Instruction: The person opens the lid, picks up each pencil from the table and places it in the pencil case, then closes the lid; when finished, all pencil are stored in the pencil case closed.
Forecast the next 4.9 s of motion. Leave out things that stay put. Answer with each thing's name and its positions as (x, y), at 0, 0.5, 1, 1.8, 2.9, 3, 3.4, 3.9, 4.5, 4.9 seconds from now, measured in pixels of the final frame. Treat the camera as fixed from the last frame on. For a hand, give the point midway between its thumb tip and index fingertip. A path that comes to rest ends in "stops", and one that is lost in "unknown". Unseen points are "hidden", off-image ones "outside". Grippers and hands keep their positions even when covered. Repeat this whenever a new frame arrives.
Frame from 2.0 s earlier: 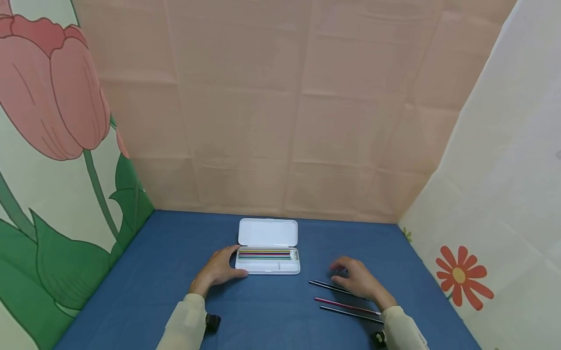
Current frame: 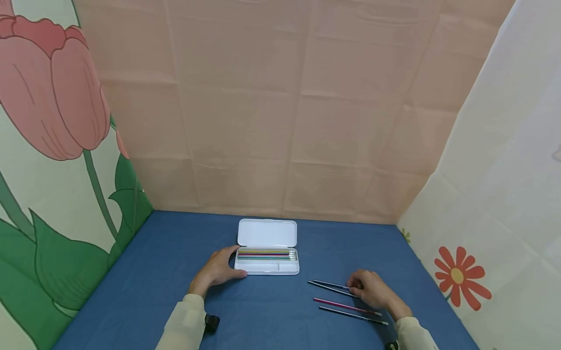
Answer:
blue pencil: (343, 287) (341, 278) (319, 267) (281, 255) (265, 255) stops
right hand: (345, 289) (340, 281) (320, 268) (284, 257) (270, 258) (269, 258) (269, 259) (269, 258) (285, 261) (299, 268)

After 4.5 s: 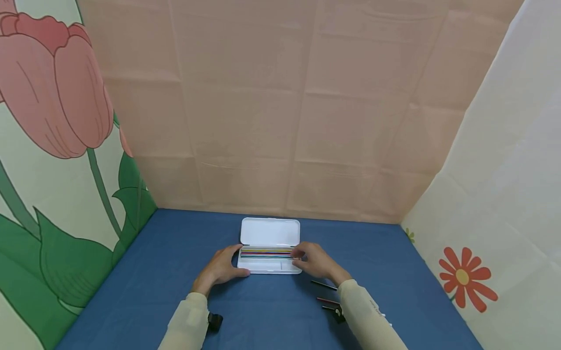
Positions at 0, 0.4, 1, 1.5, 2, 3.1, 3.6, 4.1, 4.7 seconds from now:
dark green pencil: (334, 289) (334, 289) (334, 289) (334, 289) (334, 289) (345, 294) (340, 283) (321, 273) (301, 261)
right hand: (288, 261) (302, 267) (325, 277) (340, 290) (344, 295) (347, 292) (341, 283) (325, 273) (305, 262)

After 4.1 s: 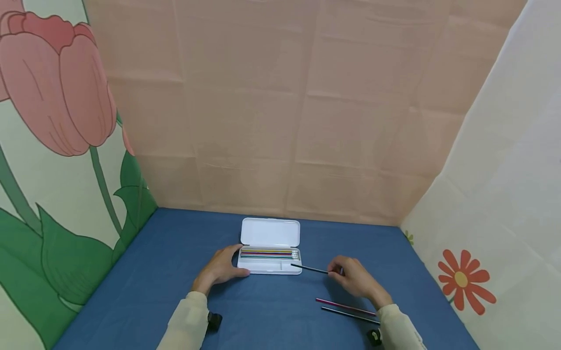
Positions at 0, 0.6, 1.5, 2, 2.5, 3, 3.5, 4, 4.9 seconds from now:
dark green pencil: (322, 271) (301, 260) (276, 253) (269, 254) stops
right hand: (325, 273) (305, 263) (281, 254) (275, 256) (274, 256) (274, 257) (276, 257) (289, 258) (317, 277)

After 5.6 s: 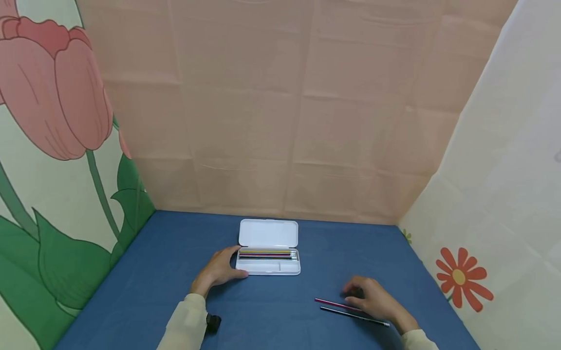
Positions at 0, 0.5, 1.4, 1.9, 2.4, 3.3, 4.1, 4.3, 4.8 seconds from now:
red pencil: (348, 306) (348, 306) (349, 304) (344, 292) (333, 279) (305, 260) (278, 254) (274, 253) (267, 253)
right hand: (340, 299) (348, 307) (348, 305) (342, 294) (332, 280) (305, 262) (282, 254) (278, 254) (271, 254)

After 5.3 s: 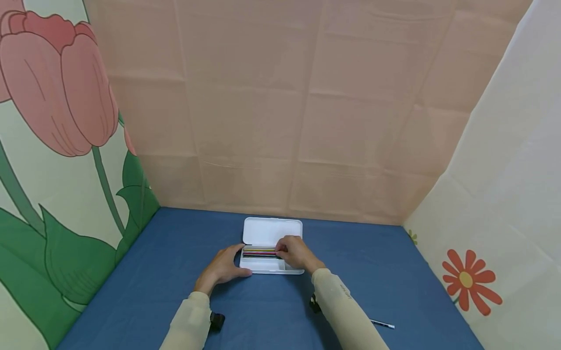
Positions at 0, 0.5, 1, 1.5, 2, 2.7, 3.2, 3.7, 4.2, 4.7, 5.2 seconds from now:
black pencil: (374, 322) (374, 322) (374, 322) (374, 322) (374, 322) (374, 322) (374, 322) (374, 322) (359, 318) (358, 314) (353, 302)
right hand: (273, 254) (272, 255) (273, 255) (279, 256) (292, 263) (315, 279) (337, 297) (348, 313) (351, 318) (350, 315) (343, 302)

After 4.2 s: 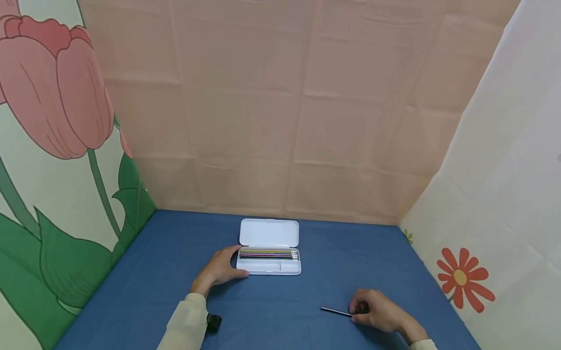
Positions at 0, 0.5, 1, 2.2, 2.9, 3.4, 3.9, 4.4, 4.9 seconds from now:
black pencil: (353, 316) (351, 315) (346, 302) (307, 263) (278, 251) (268, 248) stops
right hand: (347, 317) (346, 314) (339, 301) (307, 264) (282, 254) (271, 252) (264, 252) stops

